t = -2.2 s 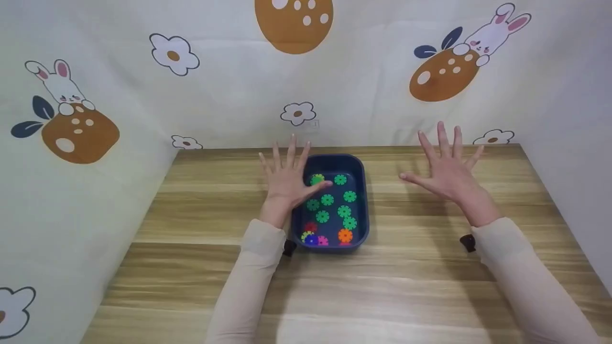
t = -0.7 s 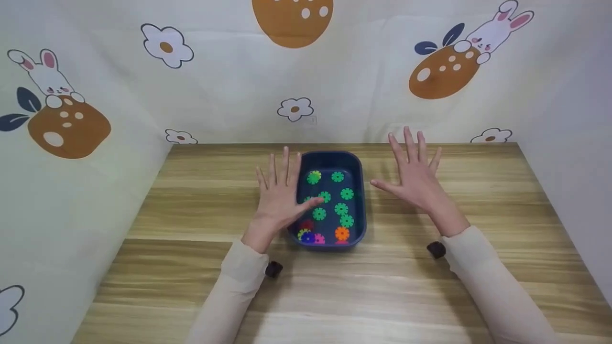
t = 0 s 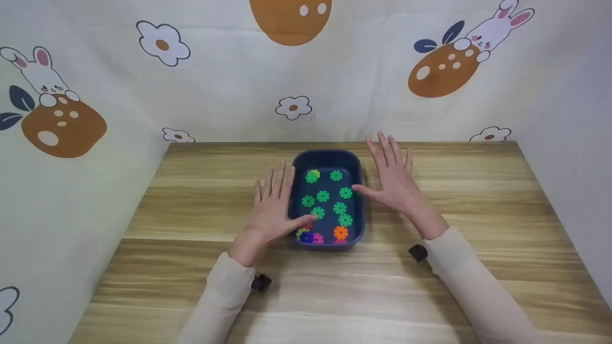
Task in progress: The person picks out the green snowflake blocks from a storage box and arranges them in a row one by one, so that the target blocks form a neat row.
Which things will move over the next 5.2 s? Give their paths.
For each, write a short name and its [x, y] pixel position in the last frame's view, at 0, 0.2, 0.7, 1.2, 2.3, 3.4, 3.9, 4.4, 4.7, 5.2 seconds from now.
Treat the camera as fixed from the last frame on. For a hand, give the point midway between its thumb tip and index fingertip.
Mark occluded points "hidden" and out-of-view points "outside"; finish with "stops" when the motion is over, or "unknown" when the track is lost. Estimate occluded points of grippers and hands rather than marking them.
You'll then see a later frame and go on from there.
green snowflake block: [318, 212] [318, 212] [318, 212] [318, 212] [315, 216] [310, 215] [310, 207] [314, 195] [319, 188] [333, 172]
right hand: [356, 166] [351, 167] [331, 173] [304, 193] [313, 217] [305, 211] [306, 203] [311, 190] [316, 183] [331, 168]

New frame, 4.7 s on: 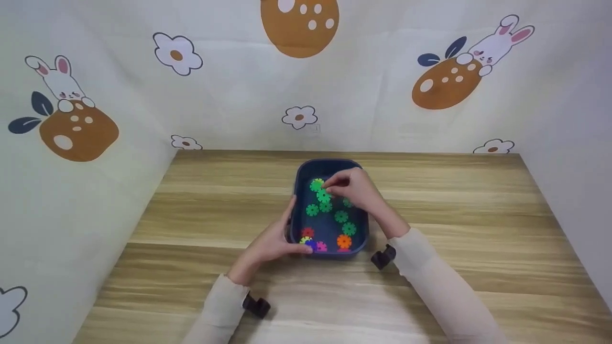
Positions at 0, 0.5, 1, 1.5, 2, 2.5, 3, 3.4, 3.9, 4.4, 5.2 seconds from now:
green snowflake block: [323, 196] [337, 180] [353, 171] [369, 168] [380, 170] [383, 176] [384, 182] stops
right hand: [321, 191] [336, 176] [352, 167] [369, 165] [380, 168] [384, 174] [386, 181] [386, 183] [388, 182] [383, 177] [338, 181]

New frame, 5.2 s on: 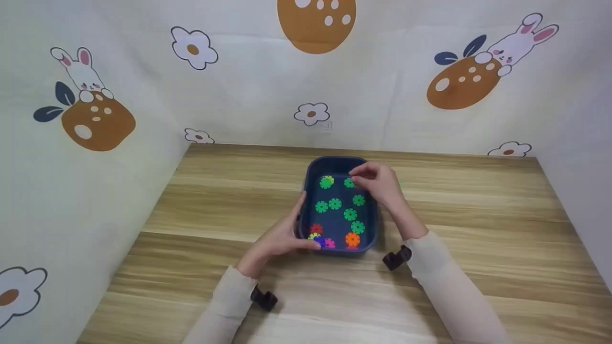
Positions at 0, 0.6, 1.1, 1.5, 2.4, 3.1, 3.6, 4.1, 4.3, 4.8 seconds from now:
green snowflake block: [321, 206] [321, 206] [324, 217] [323, 220] [320, 212] [327, 194] [344, 181] [365, 172] [372, 170] [390, 168]
right hand: [348, 179] [318, 205] [320, 219] [318, 219] [317, 209] [325, 193] [344, 178] [364, 170] [372, 168] [390, 166]

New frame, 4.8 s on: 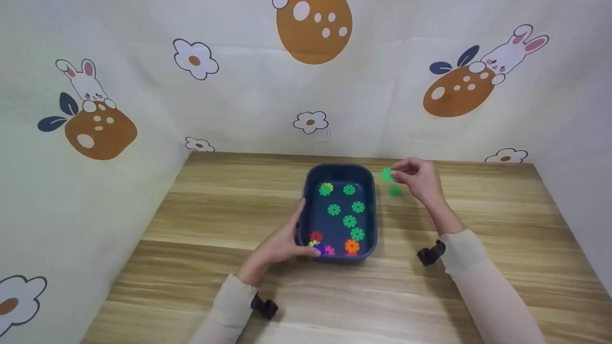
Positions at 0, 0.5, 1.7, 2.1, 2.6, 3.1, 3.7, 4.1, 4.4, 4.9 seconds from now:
green snowflake block: [388, 175] [404, 181] [408, 192] stops
green snowflake block: [325, 190] [325, 190] [325, 190] [325, 190] [325, 190] [325, 190] [325, 190] [325, 190] [325, 190] [322, 206]
right hand: [388, 173] [406, 180] [409, 193] [410, 186] [400, 175] [373, 169] [344, 175] [331, 183] [327, 187] [321, 205]

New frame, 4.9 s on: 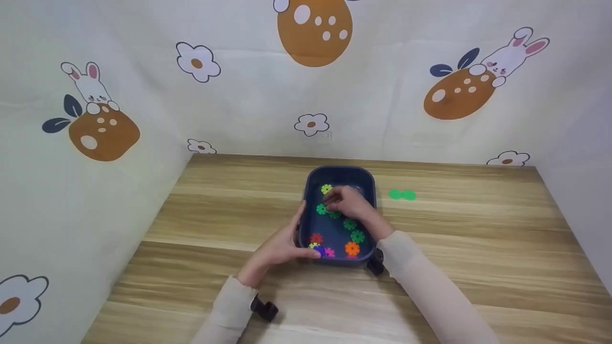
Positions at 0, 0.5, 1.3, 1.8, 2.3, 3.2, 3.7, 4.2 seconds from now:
green snowflake block: [322, 208] [326, 215] [324, 211] [328, 193] [363, 175] [418, 185] [422, 195] [421, 196]
right hand: [322, 207] [323, 217] [321, 207] [328, 190] [363, 172] [421, 185] [426, 195] [424, 197]

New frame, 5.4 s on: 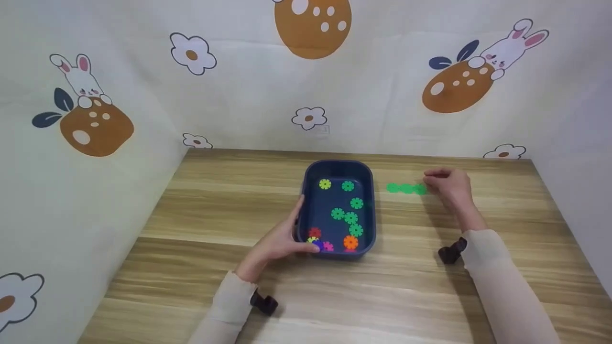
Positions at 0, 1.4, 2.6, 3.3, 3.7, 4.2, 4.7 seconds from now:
green snowflake block: [338, 213] [338, 213] [328, 217] [321, 217] [320, 212] [328, 194] [388, 168]
right hand: [421, 179] [371, 175] [325, 215] [319, 215] [318, 209] [329, 191] [389, 167]

